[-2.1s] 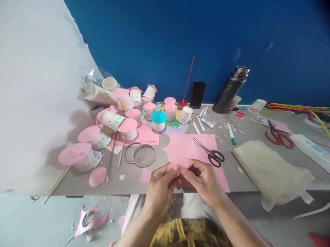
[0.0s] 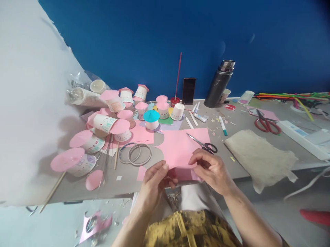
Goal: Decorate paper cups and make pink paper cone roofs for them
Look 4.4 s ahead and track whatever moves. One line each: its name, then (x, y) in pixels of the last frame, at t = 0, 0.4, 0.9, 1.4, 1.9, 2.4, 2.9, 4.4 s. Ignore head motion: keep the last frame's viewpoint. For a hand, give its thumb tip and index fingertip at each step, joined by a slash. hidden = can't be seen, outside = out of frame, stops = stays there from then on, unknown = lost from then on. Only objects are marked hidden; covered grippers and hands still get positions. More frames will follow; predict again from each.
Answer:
pink paper circle: (179, 156) (181, 170) (169, 159) (182, 120) (169, 116) stops
black-handled scissors: (204, 145) (204, 145) (204, 145) (204, 146) (198, 138) (184, 140) stops
left hand: (169, 164)/(173, 172) (174, 168)/(172, 175) (164, 159)/(160, 163) (179, 122)/(175, 127) (165, 117)/(163, 122) (165, 119)/(161, 124) stops
right hand: (191, 165)/(191, 167) (197, 171)/(192, 174) (220, 146)/(222, 152) (211, 150)/(214, 152) (200, 140)/(193, 148) (181, 146)/(184, 151) (182, 145)/(186, 153) (182, 147)/(186, 153)

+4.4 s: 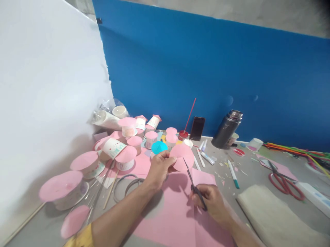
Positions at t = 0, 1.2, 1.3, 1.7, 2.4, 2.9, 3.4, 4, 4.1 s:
pink paper circle: (181, 157) (191, 164) (191, 165) (192, 167) (191, 166) (191, 169) (185, 165) (188, 167) (187, 169)
black-handled scissors: (194, 187) (207, 190) (207, 190) (210, 192) stops
left hand: (178, 157)/(172, 160) (187, 164)/(181, 163) (188, 164)/(181, 164) (189, 166)/(183, 165) (189, 167)/(184, 166) (191, 173)/(184, 166) (188, 170)/(185, 167) (191, 171)/(184, 166) (190, 172)/(185, 167)
right hand: (189, 195)/(192, 204) (217, 196)/(216, 197) (218, 201)/(217, 199) (203, 165)/(205, 173) (200, 166)/(203, 171) (197, 169)/(201, 168) (199, 165)/(197, 167) (192, 173)/(199, 183) (191, 174)/(198, 184)

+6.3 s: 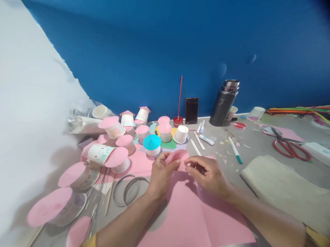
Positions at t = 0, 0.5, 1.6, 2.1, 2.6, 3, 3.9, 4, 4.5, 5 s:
pink paper circle: (178, 159) (178, 159) (172, 154) (169, 153) (171, 154) (170, 154) (182, 161) (182, 160) (175, 157) (188, 174)
white and blue glue tube: (207, 140) (207, 140) (207, 140) (207, 140) (206, 138) (206, 136) (195, 153) (196, 151) (199, 149) (197, 154)
left hand: (181, 160)/(175, 156) (183, 160)/(174, 158) (179, 159)/(172, 159) (176, 155)/(170, 157) (177, 156)/(172, 156) (177, 155)/(168, 159) (188, 163)/(176, 161) (188, 165)/(176, 163) (180, 156)/(175, 155) (181, 168)/(186, 170)
right hand: (188, 167)/(185, 167) (188, 167)/(183, 158) (186, 170)/(179, 166) (262, 134)/(263, 144) (214, 141)/(214, 143) (209, 138)/(208, 136) (197, 154)/(198, 152) (197, 153)/(199, 152) (201, 151)/(201, 150) (196, 156)/(197, 154)

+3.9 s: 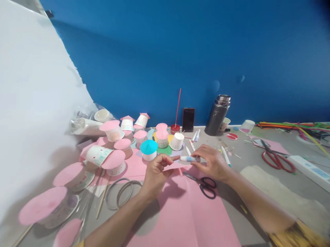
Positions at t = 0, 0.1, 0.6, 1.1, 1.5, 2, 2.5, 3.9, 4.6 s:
pink paper circle: (176, 165) (176, 165) (169, 162) (181, 179) (179, 175) (169, 162) (172, 164) (175, 169) (170, 162)
white and blue glue tube: (189, 159) (190, 158) (193, 155) (190, 160) (193, 154) (186, 164) (182, 170) (186, 172) (190, 171)
left hand: (181, 168)/(170, 166) (182, 169)/(171, 167) (174, 161)/(170, 160) (174, 173)/(179, 174) (179, 175)/(176, 173) (175, 163)/(171, 160) (174, 164)/(168, 164) (180, 171)/(173, 164) (176, 166)/(171, 162)
right hand: (191, 160)/(192, 159) (191, 159)/(192, 158) (194, 158)/(195, 157) (190, 162)/(191, 161) (194, 156)/(194, 155) (192, 166)/(188, 163) (188, 172)/(181, 170) (184, 171)/(184, 171) (188, 171)/(188, 173)

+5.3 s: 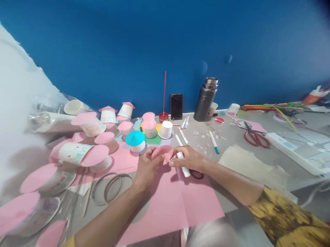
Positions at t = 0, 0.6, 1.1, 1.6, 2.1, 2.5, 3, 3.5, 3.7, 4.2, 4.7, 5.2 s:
pink paper circle: (163, 154) (167, 156) (165, 157) (165, 155) (168, 162) (164, 148) (166, 151) (164, 155) (163, 154) (165, 152) stops
white and blue glue tube: (183, 165) (184, 165) (183, 158) (187, 163) (192, 165) (186, 162) (190, 162) (189, 162) (188, 150) (184, 150) (183, 153) (183, 161)
left hand: (165, 156)/(163, 150) (167, 160)/(165, 153) (169, 163)/(169, 159) (171, 158)/(169, 154) (175, 165)/(171, 162) (174, 161)/(174, 155) (171, 162)/(173, 157) (173, 167)/(175, 161) (170, 165)/(172, 162) (172, 164)/(171, 158) (171, 162)/(169, 160) (172, 160)/(170, 162)
right hand: (167, 164)/(171, 161) (172, 161)/(176, 165) (177, 159)/(170, 158) (171, 155)/(175, 157) (175, 159)/(178, 162) (171, 152)/(174, 152) (174, 151)/(178, 154) (170, 157)/(174, 151) (183, 140)/(183, 145) (180, 151)/(180, 150) (178, 159)/(176, 154) (177, 165)/(172, 163)

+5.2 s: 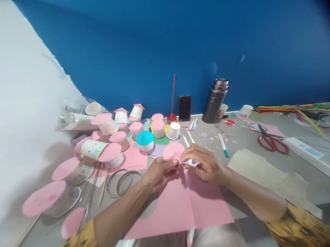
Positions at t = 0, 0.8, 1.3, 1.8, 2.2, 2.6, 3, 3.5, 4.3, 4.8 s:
pink paper circle: (174, 152) (174, 151) (175, 154) (177, 155) (175, 152) (175, 154) (178, 157) (178, 158) (177, 157) (175, 156)
left hand: (180, 161)/(178, 163) (176, 156)/(174, 157) (180, 158)/(180, 161) (183, 161)/(179, 163) (181, 160)/(179, 162) (179, 157)/(180, 157) (180, 157)/(182, 158) (178, 157)/(181, 156) (182, 161)/(182, 160) (179, 158)/(179, 156)
right hand: (185, 165)/(180, 163) (183, 157)/(184, 156) (179, 158)/(185, 161) (181, 156)/(186, 159) (179, 158)/(188, 162) (178, 160)/(185, 162) (180, 154)/(187, 159) (180, 155)/(187, 160) stops

